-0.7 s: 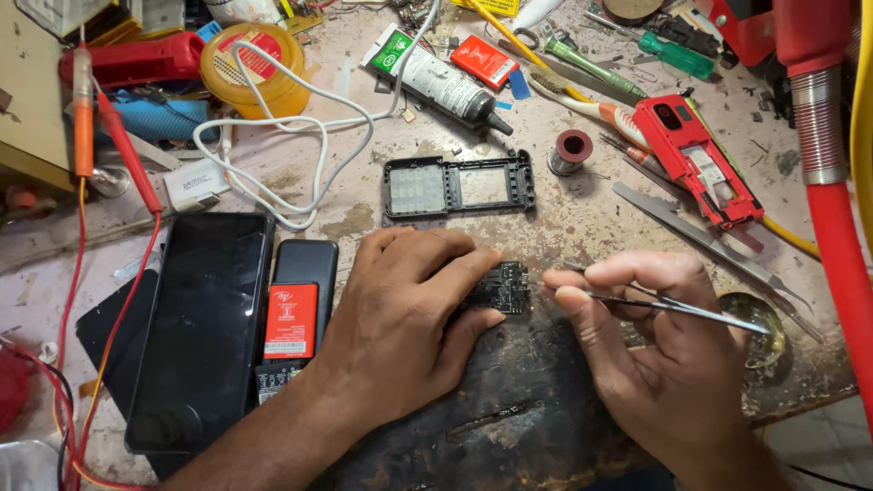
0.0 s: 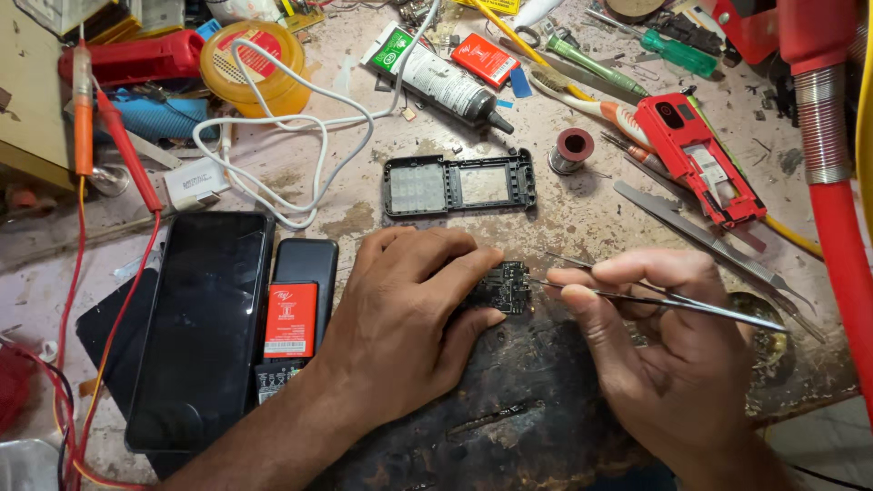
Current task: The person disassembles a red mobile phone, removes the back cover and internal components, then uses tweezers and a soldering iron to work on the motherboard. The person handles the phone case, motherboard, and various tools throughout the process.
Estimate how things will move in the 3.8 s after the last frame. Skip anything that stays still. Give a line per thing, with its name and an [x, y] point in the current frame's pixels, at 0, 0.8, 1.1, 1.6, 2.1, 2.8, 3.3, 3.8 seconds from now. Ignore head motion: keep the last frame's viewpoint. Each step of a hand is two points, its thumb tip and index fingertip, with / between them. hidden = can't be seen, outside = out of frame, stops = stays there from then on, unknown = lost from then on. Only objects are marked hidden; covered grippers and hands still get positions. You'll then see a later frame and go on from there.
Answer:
black metal tweezers: [662, 300] [657, 305] [656, 307] [651, 309] [611, 244] [603, 304] stops
orange and white toothbrush: [607, 113] [607, 113] [607, 113] [607, 113] [607, 113] [579, 101] [647, 117] [553, 313]
right hand: [580, 298]/[611, 269] [581, 299]/[615, 273] [580, 296]/[613, 272] [578, 301]/[606, 277] [608, 289]/[630, 231] [606, 107]/[596, 94] [654, 122]/[684, 61] [573, 321]/[542, 270]

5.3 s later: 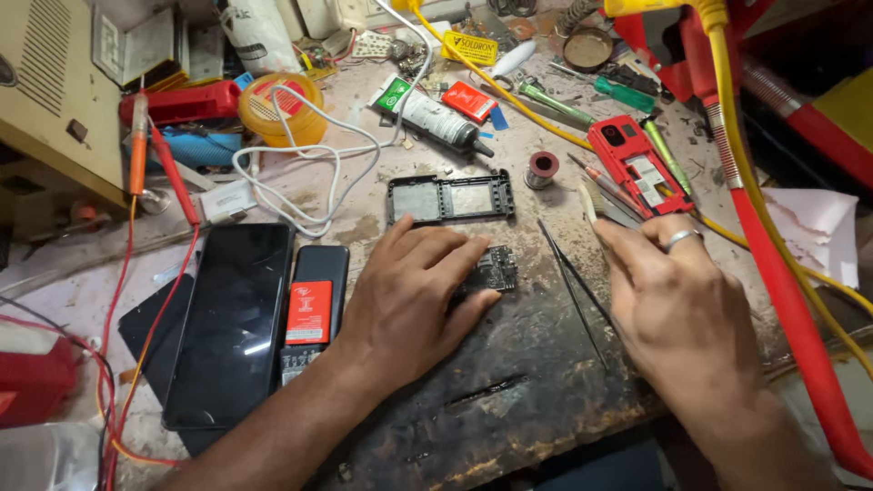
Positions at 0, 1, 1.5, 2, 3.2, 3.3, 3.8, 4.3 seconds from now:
orange and white toothbrush: [595, 218] [614, 269] stops
phone motherboard: [484, 270] [448, 275] stops
red and black power supply leads: [93, 355] [93, 355] [93, 355] [64, 332] [314, 239] [324, 272] [328, 196] [365, 246]
left hand: [490, 296]/[481, 238] [326, 152]/[337, 116] outside/[36, 100] outside [134, 57]/[163, 51] [94, 33]/[113, 38] [114, 102]/[128, 86] [303, 230]/[154, 191]
right hand: [612, 258]/[600, 229] [378, 468]/[373, 436] [275, 487]/[236, 460] [64, 412]/[124, 370] [374, 362]/[342, 370] [457, 464]/[433, 464] [809, 278]/[790, 256] [652, 302]/[602, 286]

